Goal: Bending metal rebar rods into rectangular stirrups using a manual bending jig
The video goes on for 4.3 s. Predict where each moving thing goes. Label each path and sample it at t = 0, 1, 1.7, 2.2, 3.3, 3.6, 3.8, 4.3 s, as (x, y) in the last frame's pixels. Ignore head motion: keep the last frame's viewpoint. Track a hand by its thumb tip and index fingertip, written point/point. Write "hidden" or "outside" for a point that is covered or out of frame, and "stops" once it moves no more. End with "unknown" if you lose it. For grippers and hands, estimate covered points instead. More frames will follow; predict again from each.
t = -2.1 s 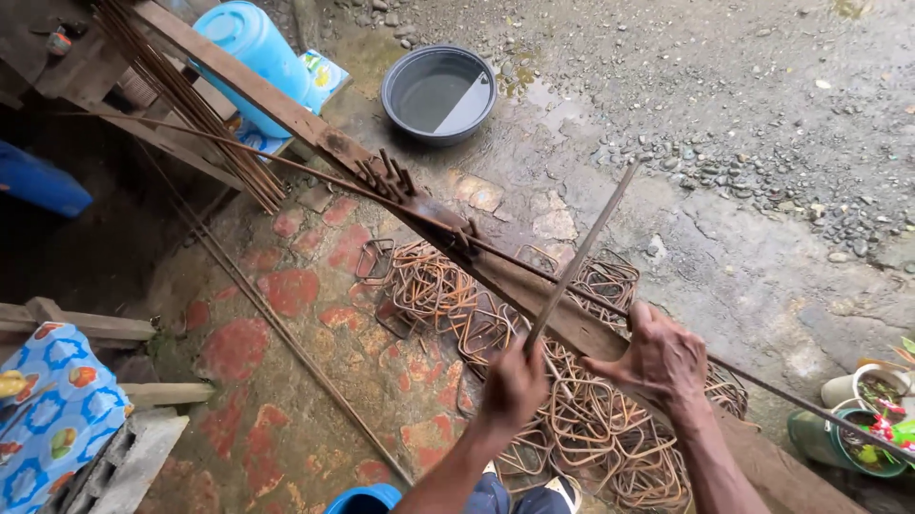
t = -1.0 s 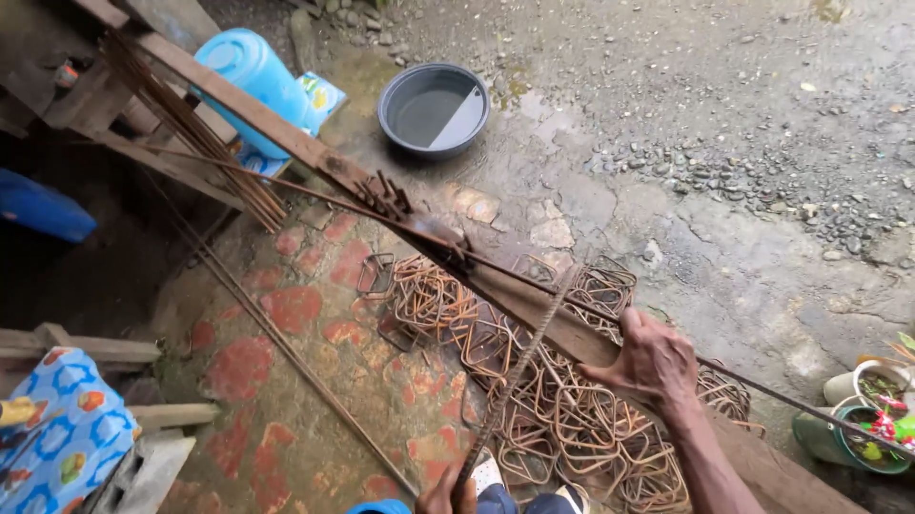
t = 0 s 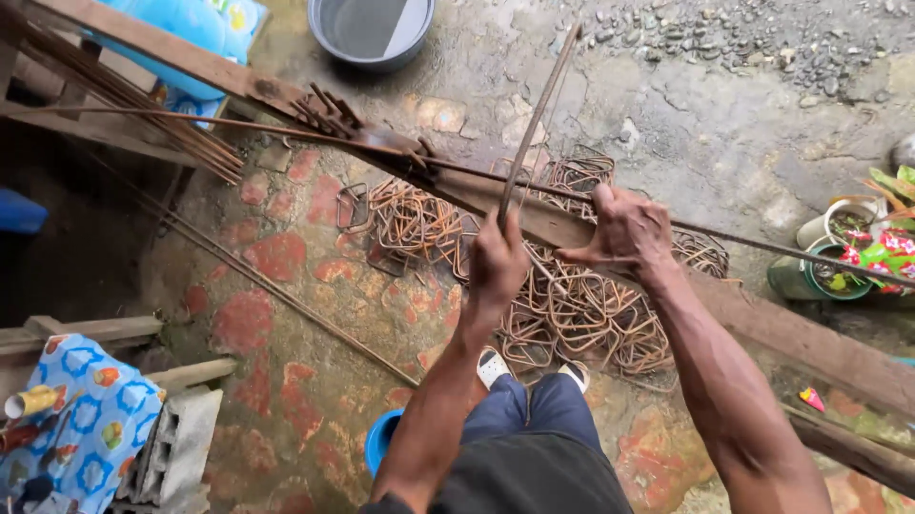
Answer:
hacksaw with rebar frame: (539, 117) (503, 229) (515, 233) (522, 235) (514, 137) (488, 244) (521, 143) (493, 247)
left hand: (512, 225)/(511, 234) (476, 341)/(480, 318) (562, 245)/(552, 240) (518, 344)/(497, 305) (507, 194)/(507, 200) (461, 347)/(464, 355) (502, 235)/(503, 236) (464, 349)/(467, 339)

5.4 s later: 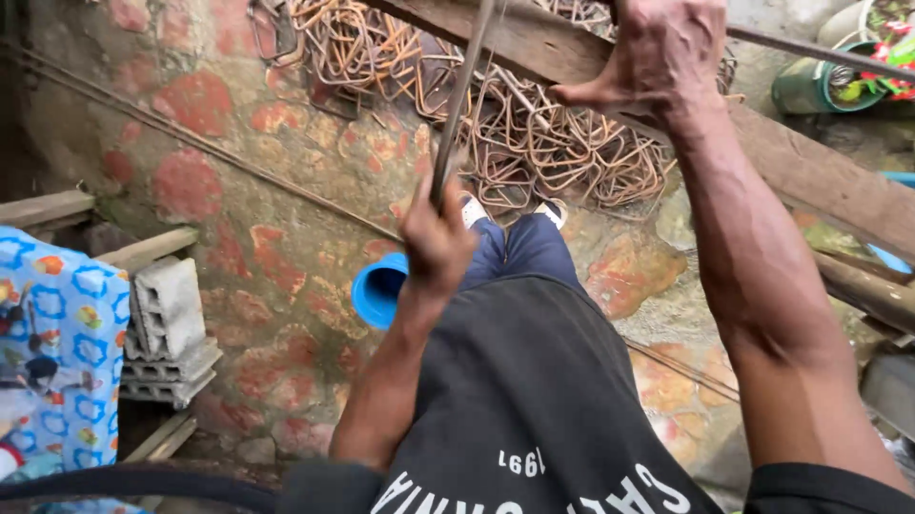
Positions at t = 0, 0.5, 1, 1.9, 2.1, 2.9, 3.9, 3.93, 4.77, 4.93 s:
hacksaw with rebar frame: (465, 79) hidden hidden (477, 27) (479, 35) outside outside outside outside outside
long rusty rebar rod: (758, 39) hidden hidden outside outside outside outside outside outside outside
left hand: (453, 180)/(460, 168) (498, 48)/(495, 52) (484, 11)/(481, 8) (452, 189)/(456, 173) (453, 188)/(462, 167) (498, 3)/(494, 18) outside/(513, 11) outside/(518, 8) outside outside

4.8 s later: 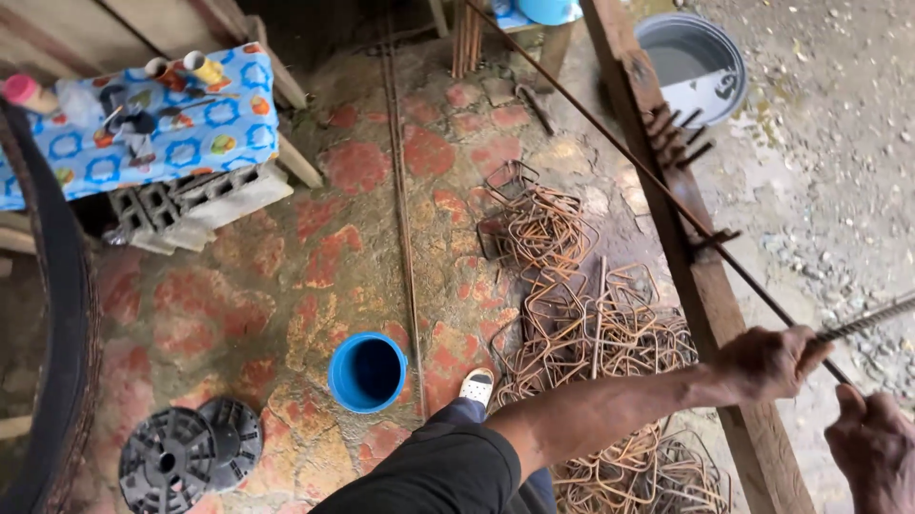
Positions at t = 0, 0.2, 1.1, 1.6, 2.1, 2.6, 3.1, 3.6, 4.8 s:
hacksaw with rebar frame: (875, 316) (871, 309) (807, 300) (818, 309) (828, 318) (838, 327) (857, 312) (754, 366) (739, 375)
long rusty rebar rod: (758, 290) (764, 292) (791, 319) (766, 317) (744, 314) (724, 313) (722, 306) (714, 314) (723, 310)
left hand: (830, 353)/(808, 353) (828, 349)/(804, 353) (803, 319)/(797, 336) unknown
right hand: (847, 382)/(859, 419) (851, 380)/(865, 419) (879, 471)/outside unknown

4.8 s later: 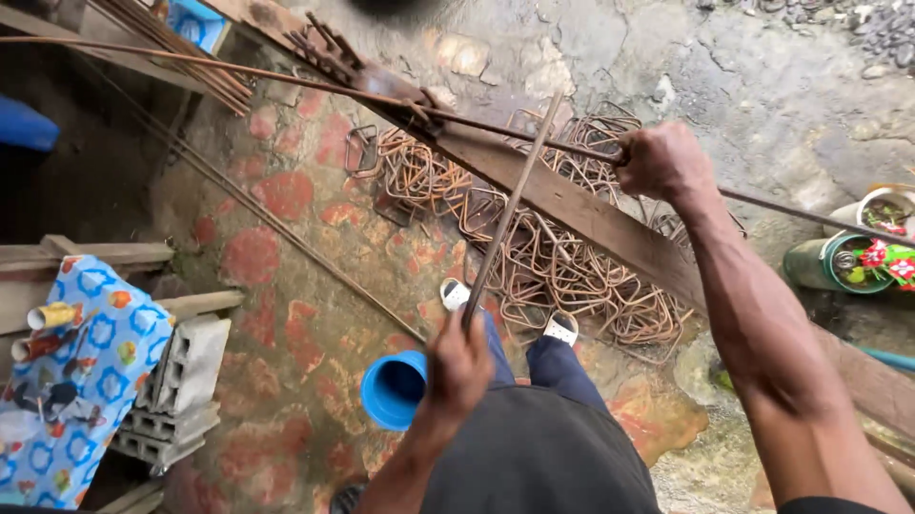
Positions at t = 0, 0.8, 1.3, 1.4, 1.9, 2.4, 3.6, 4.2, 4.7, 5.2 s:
hacksaw with rebar frame: (513, 204) (555, 80) (550, 120) (566, 95) (540, 130) (520, 205) (559, 69) (553, 82) (552, 91) (550, 99)
left hand: (480, 309)/(480, 302) (539, 157)/(536, 165) (517, 241)/(518, 244) (541, 194)/(537, 201) (512, 231)/(515, 240) (478, 326)/(474, 311) (507, 179)/(517, 205) (505, 192)/(515, 218) (502, 205)/(512, 228) (496, 215)/(509, 237)

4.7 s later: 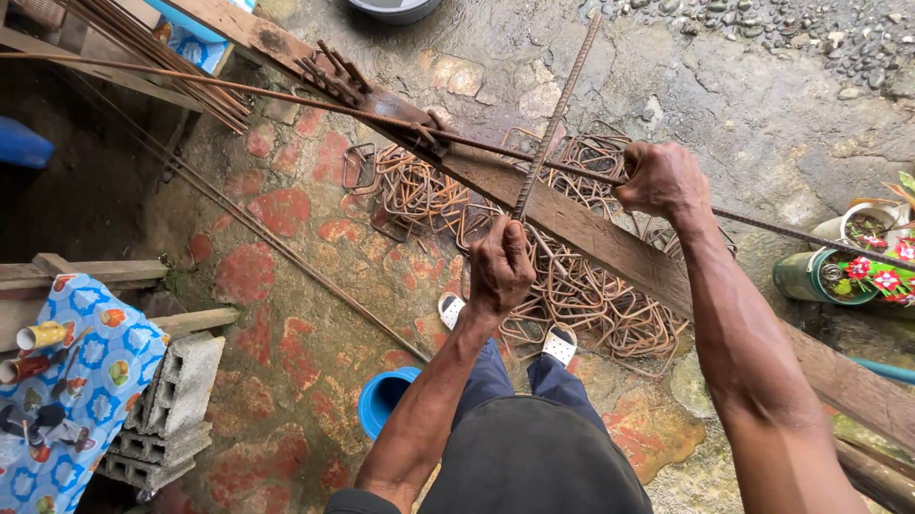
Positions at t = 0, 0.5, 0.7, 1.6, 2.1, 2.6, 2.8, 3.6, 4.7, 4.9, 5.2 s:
hacksaw with rebar frame: (558, 114) (556, 122) (557, 125) (531, 187) (578, 59) (523, 220) (566, 90) (572, 72) (563, 120) (577, 77) (519, 214)
left hand: (511, 224)/(520, 245) (505, 234)/(517, 254) (503, 237)/(515, 257) (488, 309)/(500, 325) (546, 168)/(548, 181) (486, 313)/(490, 316) (523, 206)/(527, 209) (535, 183)/(538, 199) (521, 237)/(524, 248) (541, 202)/(542, 218) (488, 315)/(497, 326)

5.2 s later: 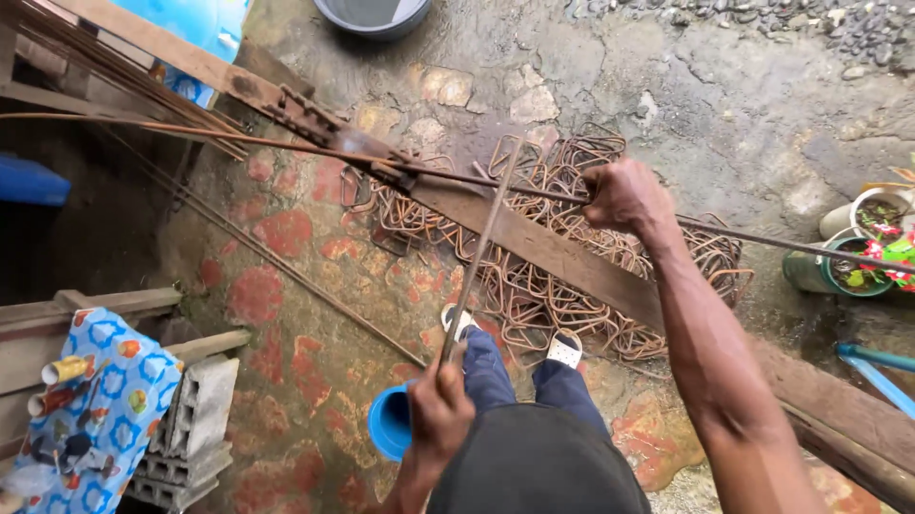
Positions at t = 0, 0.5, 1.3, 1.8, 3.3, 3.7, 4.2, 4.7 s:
hacksaw with rebar frame: (482, 248) (488, 250) (505, 181) (494, 242) (516, 121) (506, 104) (504, 101) (498, 96)
long rusty rebar rod: (486, 183) (489, 185) (490, 185) (476, 176) (504, 183) (512, 171) (498, 164) (491, 169)
left hand: (454, 352)/(467, 361) (456, 356)/(465, 361) (473, 293)/(481, 302) (467, 356)/(464, 358) (489, 226)/(491, 250) (481, 226)/(487, 247) (481, 226)/(488, 251) (491, 229)/(492, 226)
right hand: (596, 215)/(600, 210) (605, 204)/(602, 211) (607, 204)/(600, 207) (602, 194)/(601, 201) (604, 196)/(607, 183) (605, 181)/(606, 176) (596, 178)/(611, 168) (567, 185)/(603, 157)

